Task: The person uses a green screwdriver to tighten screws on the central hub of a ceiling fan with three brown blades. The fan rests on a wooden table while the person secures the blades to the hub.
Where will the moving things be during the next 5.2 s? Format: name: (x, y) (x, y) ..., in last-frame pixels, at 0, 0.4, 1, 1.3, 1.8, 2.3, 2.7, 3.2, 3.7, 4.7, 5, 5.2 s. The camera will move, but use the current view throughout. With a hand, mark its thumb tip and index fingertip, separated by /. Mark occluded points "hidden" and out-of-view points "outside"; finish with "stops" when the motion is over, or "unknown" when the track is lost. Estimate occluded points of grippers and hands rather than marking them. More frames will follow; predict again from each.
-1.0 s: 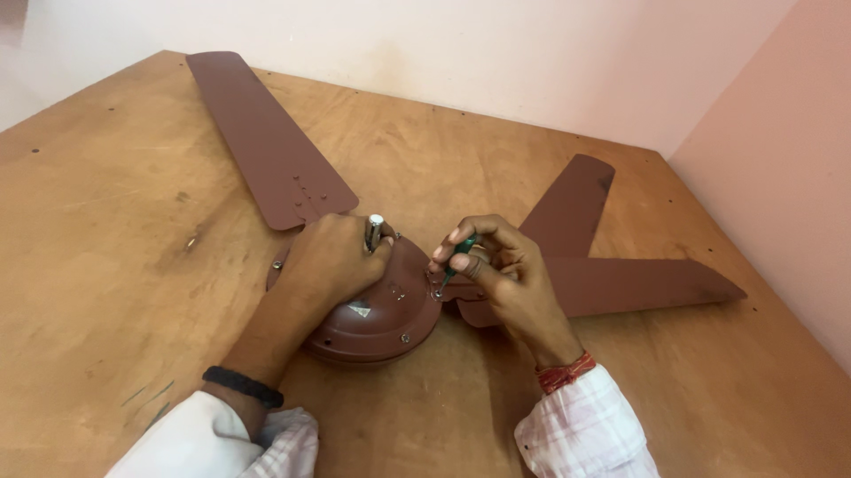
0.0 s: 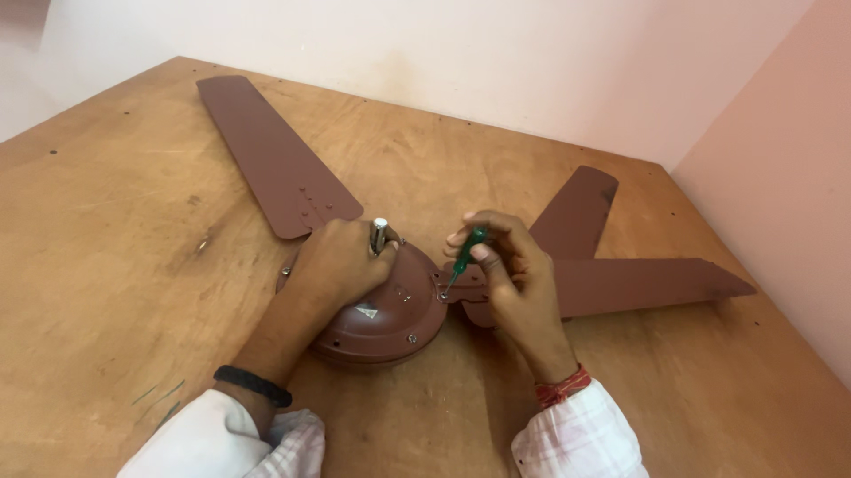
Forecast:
left hand: (393, 242)/(372, 255) (392, 243)/(385, 246) (391, 244)/(380, 250) (393, 244)/(384, 247) (390, 243)/(389, 242) stops
right hand: (475, 246)/(467, 220) (465, 246)/(459, 225) (460, 250)/(464, 218) (456, 253)/(460, 231) (462, 253)/(457, 228) (465, 243)/(457, 219) (456, 246)/(454, 219) (457, 256)/(444, 241) (473, 240)/(463, 220) (477, 240)/(470, 206) (460, 248)/(461, 223) (472, 241)/(462, 215)

